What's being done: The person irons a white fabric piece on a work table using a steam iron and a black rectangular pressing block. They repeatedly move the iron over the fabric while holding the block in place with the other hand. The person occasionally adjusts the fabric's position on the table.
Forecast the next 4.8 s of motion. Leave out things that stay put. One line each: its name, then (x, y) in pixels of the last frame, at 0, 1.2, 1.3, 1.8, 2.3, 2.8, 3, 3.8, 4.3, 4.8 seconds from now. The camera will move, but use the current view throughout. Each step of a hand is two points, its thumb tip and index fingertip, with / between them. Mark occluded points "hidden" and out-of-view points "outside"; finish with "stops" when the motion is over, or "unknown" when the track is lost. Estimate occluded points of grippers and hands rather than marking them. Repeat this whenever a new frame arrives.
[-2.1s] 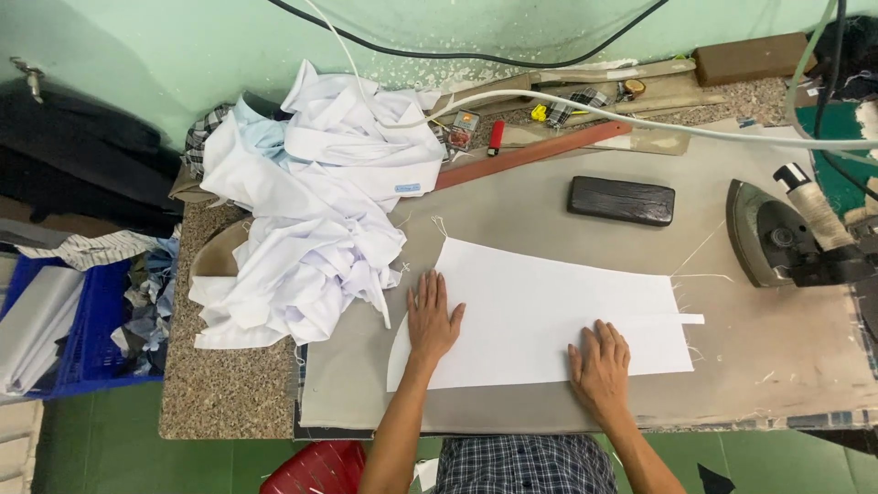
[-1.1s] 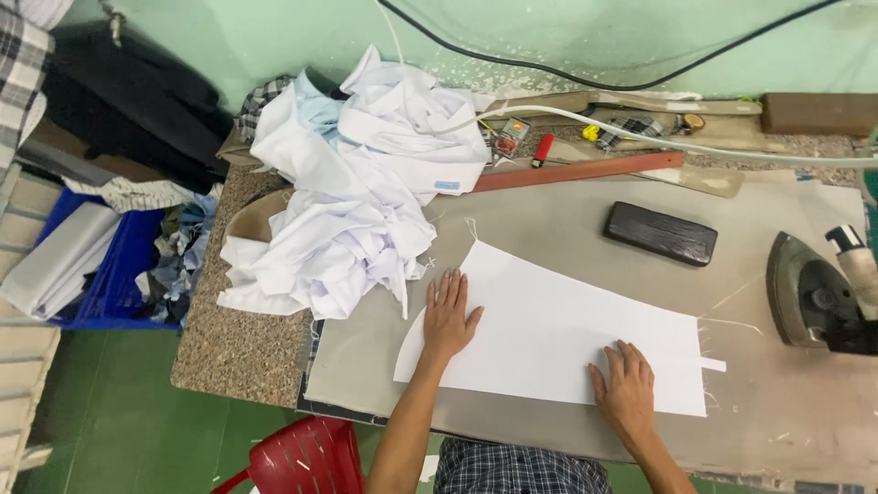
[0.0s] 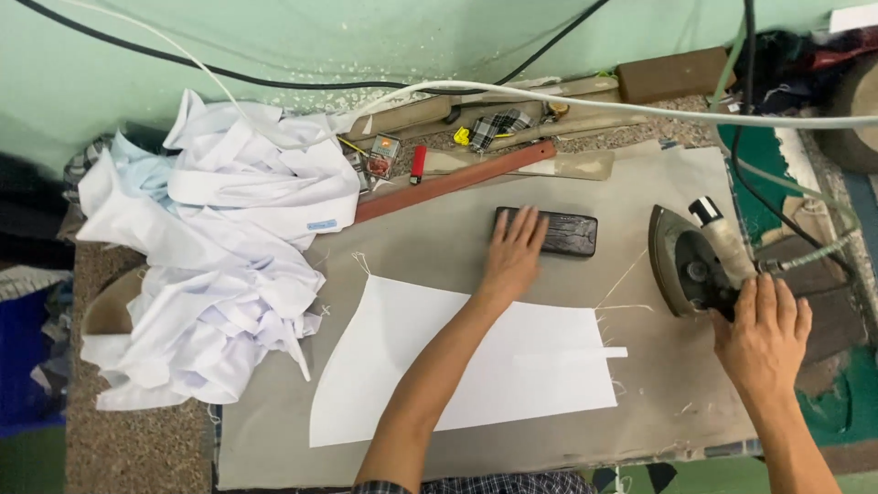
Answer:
steam iron: (711, 263) (365, 355) (334, 361) (333, 340) (338, 332) (347, 320) (377, 313) (481, 250) stops
black rectangular pressing block: (546, 232) (312, 441) (303, 440) (291, 414) (299, 412) (306, 407) (337, 396) (338, 308) stops
left hand: (538, 266)/(543, 221) (350, 431)/(324, 409) (345, 430)/(321, 406) (336, 408)/(313, 385) (341, 408)/(317, 385) (344, 407)/(325, 383) (369, 398)/(358, 370) (357, 306)/(351, 288) stops
right hand: (714, 311)/(751, 281) (337, 358)/(353, 334) (306, 369)/(327, 344) (300, 342)/(322, 327) (304, 332)/(325, 318) (316, 320)/(336, 305) (345, 311)/(367, 293) (518, 282)/(502, 237) (455, 238)/(477, 219) (454, 237)/(477, 222)

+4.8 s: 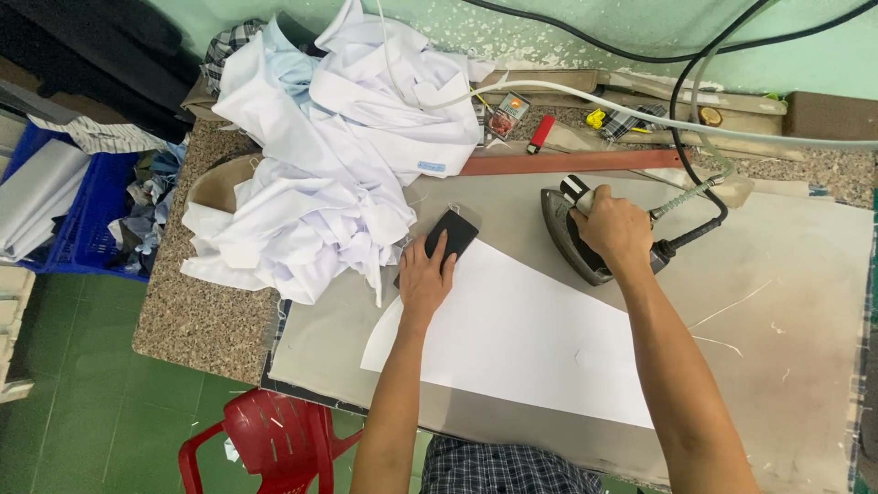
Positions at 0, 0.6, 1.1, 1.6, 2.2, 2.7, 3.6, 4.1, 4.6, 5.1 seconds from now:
steam iron: (597, 233) (597, 232) (598, 233) (597, 234) (596, 233) (597, 232) (469, 329) (478, 283) (540, 279) (626, 311)
black rectangular pressing block: (438, 247) (438, 247) (439, 248) (438, 249) (438, 249) (438, 247) (367, 341) (415, 343) (461, 336) (481, 279)
left hand: (454, 255)/(445, 232) (454, 255)/(445, 232) (454, 255)/(445, 232) (454, 255)/(445, 232) (454, 255)/(445, 233) (459, 261)/(445, 233) (392, 342)/(371, 320) (434, 359)/(438, 328) (479, 354)/(483, 320) (492, 301)/(504, 259)
right hand: (577, 215)/(603, 207) (576, 216)/(602, 207) (578, 214)/(602, 207) (577, 216)/(603, 207) (578, 216)/(602, 207) (575, 215)/(601, 206) (447, 323)/(458, 295) (446, 272)/(471, 260) (507, 268)/(528, 258) (589, 297)/(609, 291)

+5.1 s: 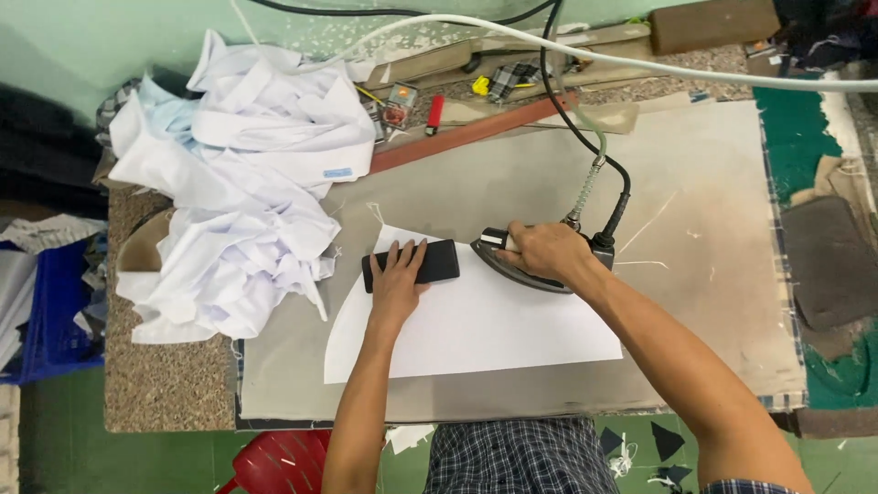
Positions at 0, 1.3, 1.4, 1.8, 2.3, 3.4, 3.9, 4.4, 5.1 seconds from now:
steam iron: (539, 258) (595, 261) (595, 261) (595, 262) (588, 236) (580, 198) stops
black rectangular pressing block: (410, 266) (437, 252) (438, 253) (439, 254) (468, 272) (587, 276) (493, 271) (385, 291) (386, 293)
left hand: (427, 284)/(426, 241) (445, 278)/(453, 229) (445, 277)/(453, 229) (447, 276)/(451, 230) (475, 294)/(481, 250) (583, 303)/(615, 252) (501, 292)/(501, 250) (407, 289)/(379, 276) (405, 288)/(378, 274)
right hand: (501, 254)/(521, 243) (568, 268)/(576, 252) (569, 268)/(577, 252) (570, 267)/(577, 249) (567, 235)/(577, 215) (553, 192)/(562, 172) stops

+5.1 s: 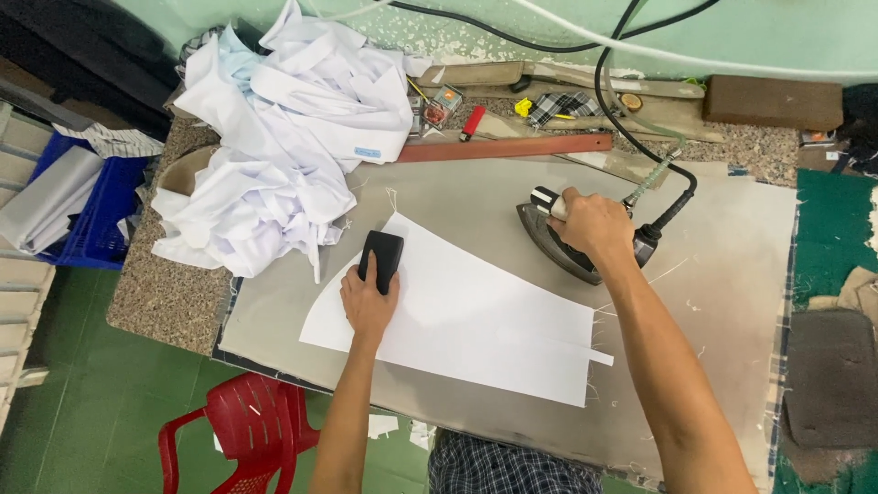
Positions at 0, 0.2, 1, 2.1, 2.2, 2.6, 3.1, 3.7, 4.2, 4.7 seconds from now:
steam iron: (580, 236) (580, 237) (581, 239) (580, 240) (580, 239) (579, 239) (582, 240) (580, 240) (581, 240) (546, 270)
right hand: (554, 227)/(568, 208) (555, 228)/(568, 207) (556, 228)/(570, 207) (555, 227)/(568, 207) (555, 227)/(568, 207) (554, 228)/(569, 207) (554, 227)/(570, 207) (557, 227)/(572, 209) (557, 228)/(572, 208) (524, 266)/(532, 247)

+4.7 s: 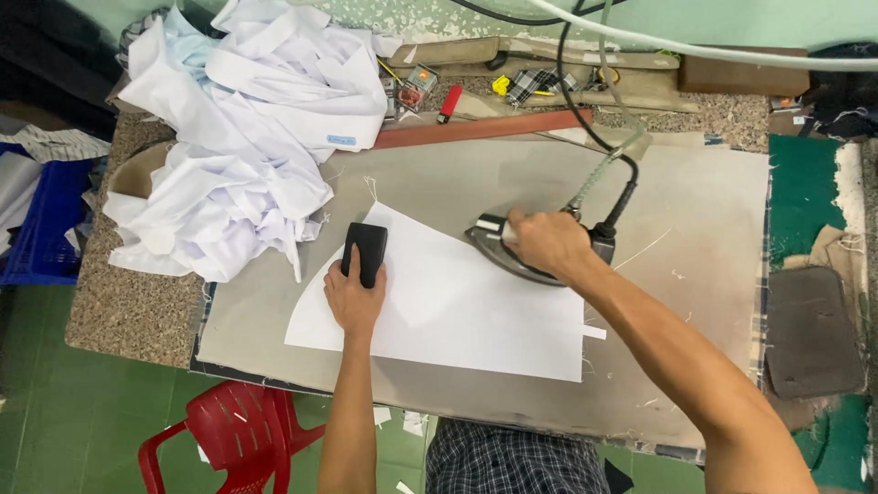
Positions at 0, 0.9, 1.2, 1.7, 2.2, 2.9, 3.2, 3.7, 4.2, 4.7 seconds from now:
steam iron: (535, 250) (514, 277) (513, 276) (518, 268) (559, 214) stops
black rectangular pressing block: (361, 265) (363, 263) (362, 261) (360, 264) (368, 265) (505, 281) stops
left hand: (380, 266)/(356, 248) (380, 266)/(355, 247) (381, 266)/(355, 248) (383, 266)/(355, 248) (391, 272)/(370, 246) (512, 305)/(528, 282) stops
right hand: (513, 247)/(519, 227) (496, 282)/(497, 266) (494, 280)/(496, 266) (498, 266)/(501, 250) (539, 206)/(553, 188) stops

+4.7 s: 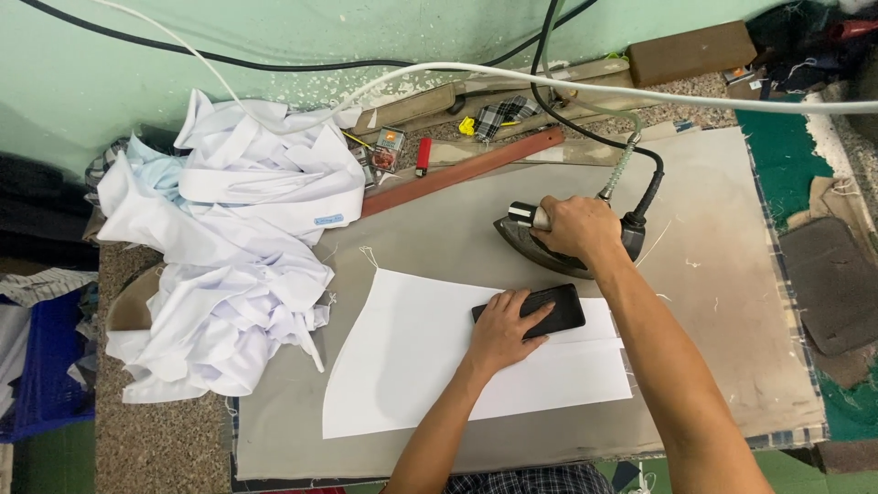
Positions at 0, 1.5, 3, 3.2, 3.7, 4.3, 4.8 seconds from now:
steam iron: (565, 237) (572, 236) (523, 314) (532, 314) (551, 313) (572, 312) (596, 309)
black rectangular pressing block: (528, 314) (383, 321) stops
left hand: (544, 336)/(552, 307) (528, 377)/(517, 363) (674, 350)/(624, 328) (674, 352)/(625, 330) (668, 362)/(654, 358) (650, 372)/(640, 375) (651, 373)/(641, 374)
right hand: (541, 237)/(551, 218) (560, 238)/(553, 204) (486, 330)/(501, 308) (492, 329)/(510, 308) (511, 331)/(530, 308) (540, 331)/(550, 313) (563, 328)/(571, 308)

